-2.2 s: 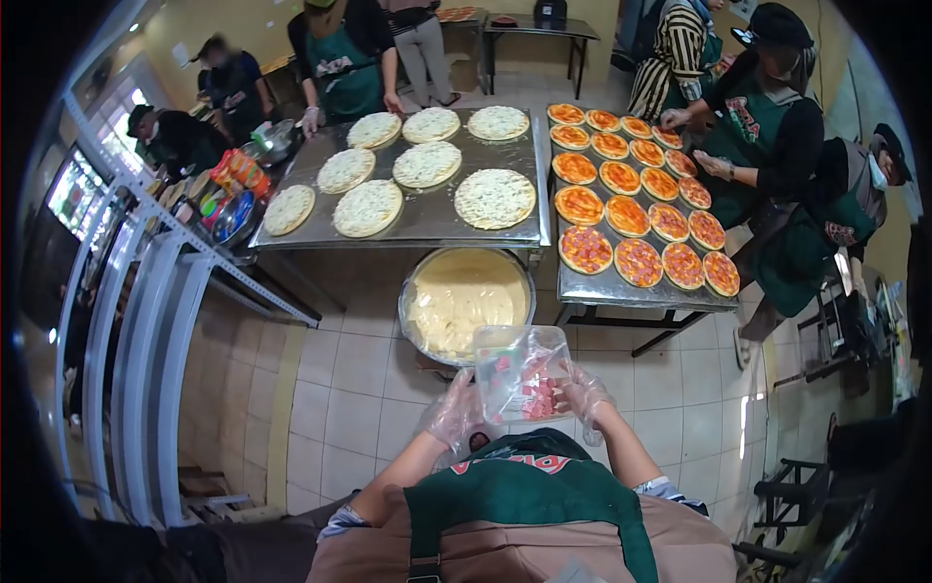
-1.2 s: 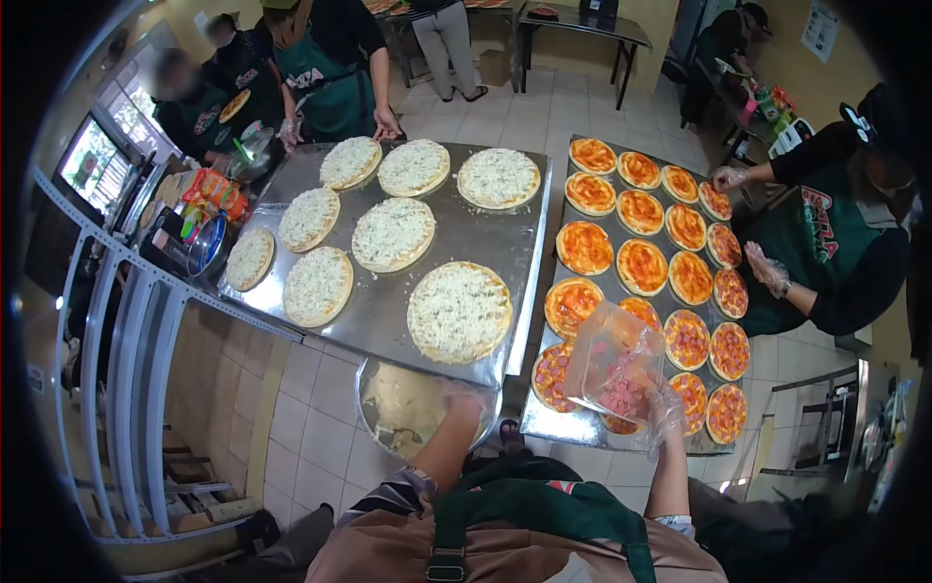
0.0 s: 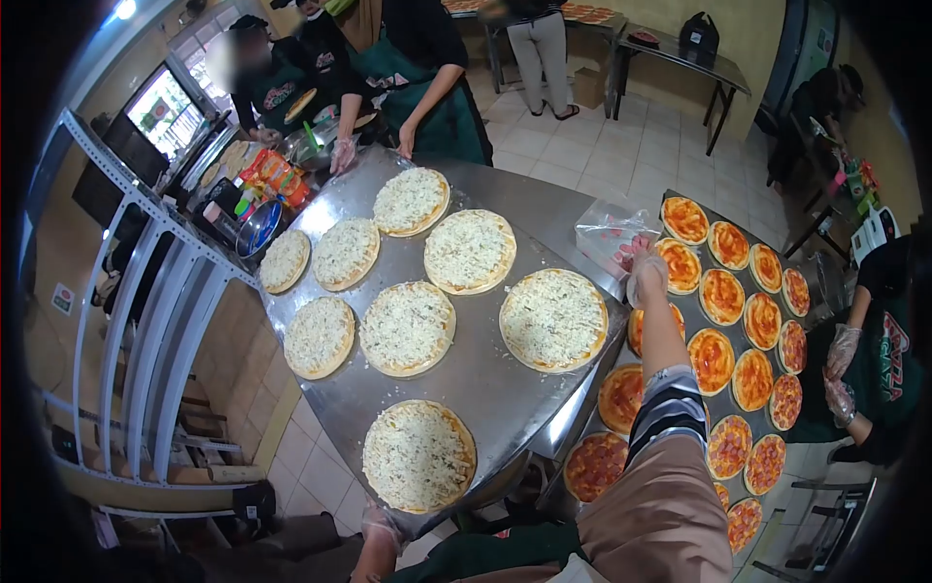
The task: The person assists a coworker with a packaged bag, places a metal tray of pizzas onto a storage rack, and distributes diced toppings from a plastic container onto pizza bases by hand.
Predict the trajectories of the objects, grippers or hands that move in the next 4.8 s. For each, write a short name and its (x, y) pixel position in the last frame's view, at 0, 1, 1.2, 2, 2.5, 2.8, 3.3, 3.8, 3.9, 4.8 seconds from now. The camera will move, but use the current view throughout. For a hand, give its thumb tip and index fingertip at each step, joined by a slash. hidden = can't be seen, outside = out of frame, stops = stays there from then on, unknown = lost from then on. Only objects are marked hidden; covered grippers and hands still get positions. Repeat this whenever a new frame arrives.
clear plastic container of diced meat: (615, 239) (742, 160) stops
metal tray of cheese pizzas: (430, 328) (416, 310) (415, 307) (404, 310) (399, 334) (401, 338) (412, 333) (449, 329) (457, 326) (440, 262)
left hand: (380, 490)/(412, 486) (359, 486)/(385, 484) (350, 489)/(376, 488) (342, 506)/(356, 498) (319, 512)/(321, 497) (305, 505)/(306, 493) (326, 478)/(326, 474) (378, 474)/(376, 464) (400, 470)/(397, 459) (391, 444)/(371, 441)
right hand: (642, 243)/(638, 238) (623, 291)/(630, 299) (622, 294)/(624, 302) (613, 321)/(603, 330) (586, 332)/(578, 337) (576, 342)/(563, 351) (557, 369)/(557, 362) (538, 383)/(527, 401) (540, 386)/(528, 405) (497, 336)/(498, 363)

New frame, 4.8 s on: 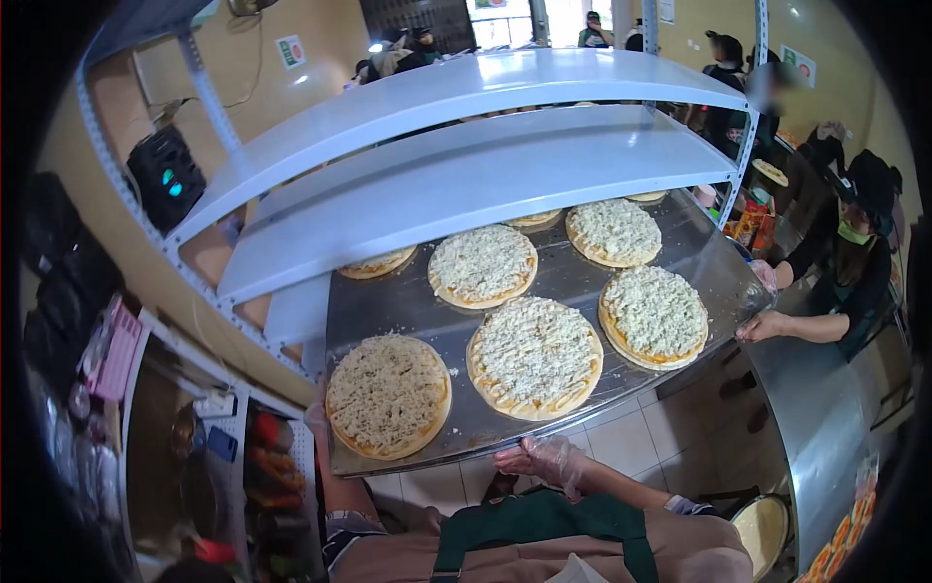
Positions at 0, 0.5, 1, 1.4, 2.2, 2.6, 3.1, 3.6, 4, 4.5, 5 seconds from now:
metal tray of cheese pizzas: (524, 299) (524, 324) (827, 408) stops
left hand: (346, 393)/(341, 374) (323, 403)/(334, 388) (407, 467)/(412, 472) (583, 469)/(587, 484) unknown
right hand: (522, 435)/(496, 458) (520, 424)/(495, 447) (535, 450)/(526, 451) (723, 525)/(706, 535) unknown

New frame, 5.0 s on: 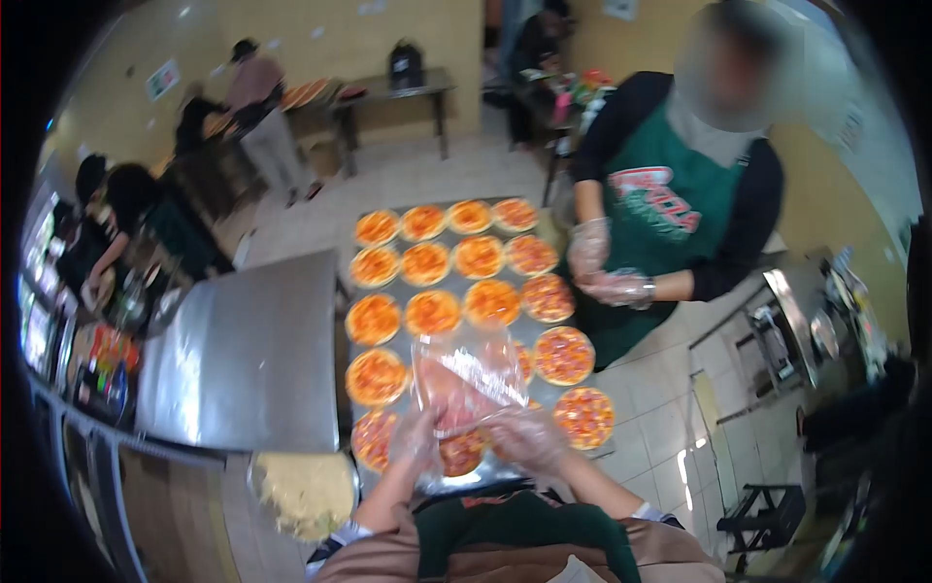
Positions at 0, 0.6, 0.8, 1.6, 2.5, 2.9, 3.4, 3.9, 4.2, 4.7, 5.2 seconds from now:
clear plastic container of diced meat: (467, 379) (593, 456) (597, 462) (558, 454) (400, 440) (371, 442) (382, 430) (329, 427) (304, 437) (300, 444) (298, 445)
left hand: (441, 403)/(439, 397) (553, 475)/(537, 475) (562, 480)/(537, 456) (529, 472)/(505, 456) (383, 471)/(368, 437) (349, 457)/(335, 445) (350, 449)/(331, 441) (308, 451)/(300, 448) (282, 463)/(287, 461) (278, 472)/(285, 471) (278, 473)/(280, 470)
right hand: (500, 431)/(492, 425) (546, 503)/(542, 492) (546, 504)/(542, 491) (541, 482)/(532, 476) (402, 460)/(397, 452) (405, 448)/(405, 434) (397, 429)/(395, 415) (445, 371)/(446, 362) (448, 349)/(444, 349) (439, 351)/(434, 350) (432, 351)/(431, 352)

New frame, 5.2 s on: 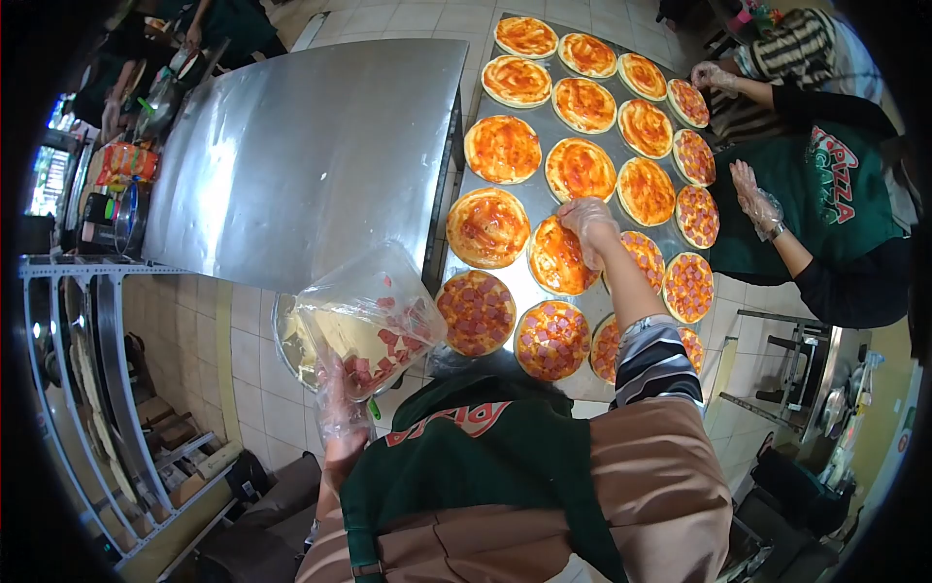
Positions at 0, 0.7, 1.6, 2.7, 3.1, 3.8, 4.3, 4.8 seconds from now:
clear plastic container of diced meat: (371, 321) (392, 308) (352, 331) (379, 321) (377, 325) hidden hidden (365, 333)
left hand: (336, 362)/(332, 346) (346, 350)/(358, 341) (311, 374)/(340, 366) (333, 356)/(364, 351) (329, 360)/(346, 342) unknown
right hand: (569, 219)/(567, 218) (603, 232)/(595, 232) (552, 227)/(553, 227) (593, 259)/(590, 248) (567, 251)/(568, 244) (546, 240)/(552, 241) (533, 277)/(528, 273) (515, 289)/(511, 290)

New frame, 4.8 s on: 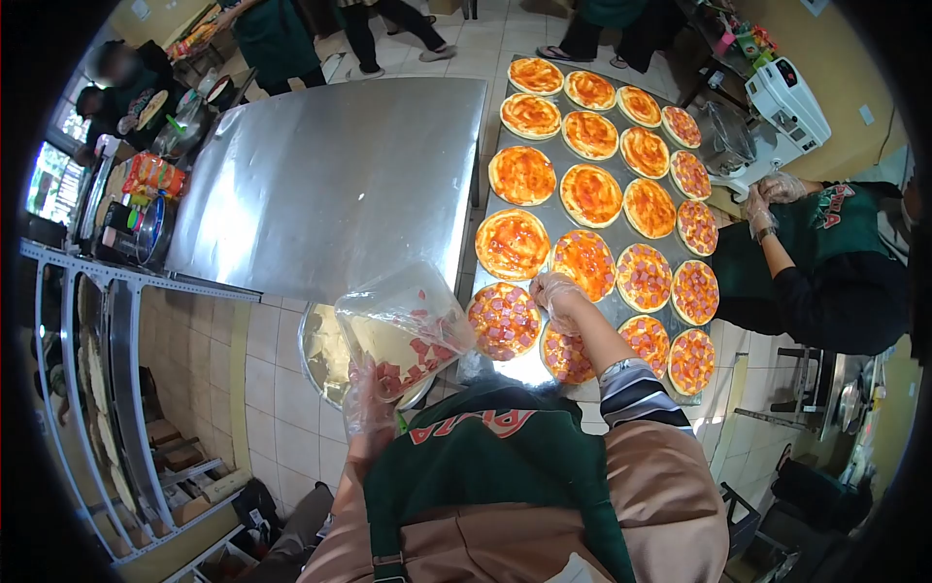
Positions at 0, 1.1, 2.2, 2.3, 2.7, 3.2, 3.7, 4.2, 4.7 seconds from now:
clear plastic container of diced meat: (405, 332) (424, 319) (474, 311) (472, 310) (479, 315) (478, 317) (506, 324) (587, 336) (635, 329)
left hand: (364, 363)/(369, 350) (387, 355)/(397, 353) (429, 340)/(416, 321) (429, 340)/(417, 323) (434, 343)/(422, 321) (434, 341)/(423, 319) (462, 346)/(450, 327) (568, 329)/(548, 302) (647, 311)/(632, 279)
right hand: (539, 298)/(535, 300) (586, 273)/(578, 264) (458, 359)/(450, 354) (456, 358)/(447, 350) (449, 368)/(441, 359) (464, 366)/(456, 363) (481, 377)/(475, 372) (556, 366)/(549, 364) (632, 359)/(625, 354)

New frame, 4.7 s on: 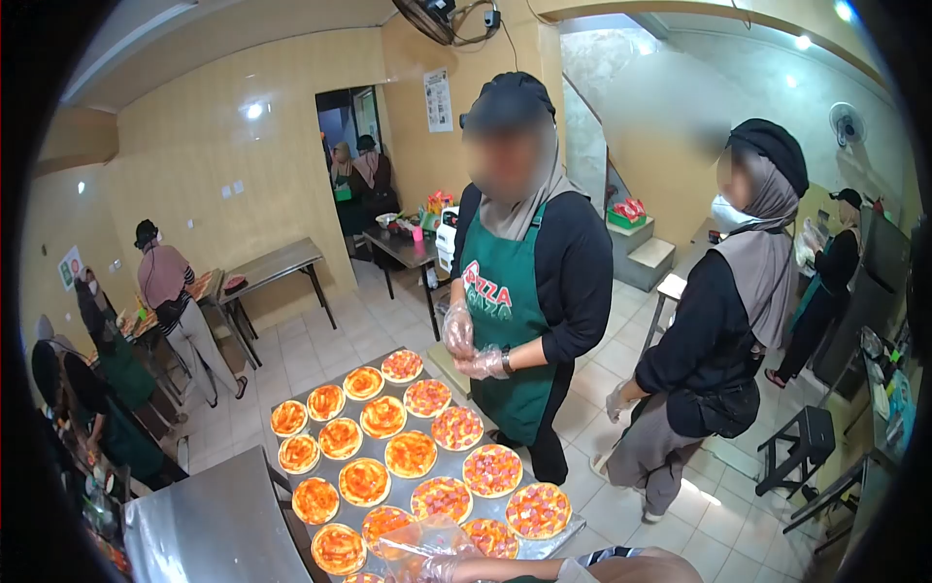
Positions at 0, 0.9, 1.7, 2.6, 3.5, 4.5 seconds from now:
clear plastic container of diced meat: (428, 548) (432, 562) outside outside outside outside
left hand: (417, 535)/(398, 521) outside/(404, 577) outside outside outside outside
right hand: (433, 569)/(430, 569) (440, 582)/outside outside (337, 575)/(334, 573) outside (394, 548)/(393, 547)

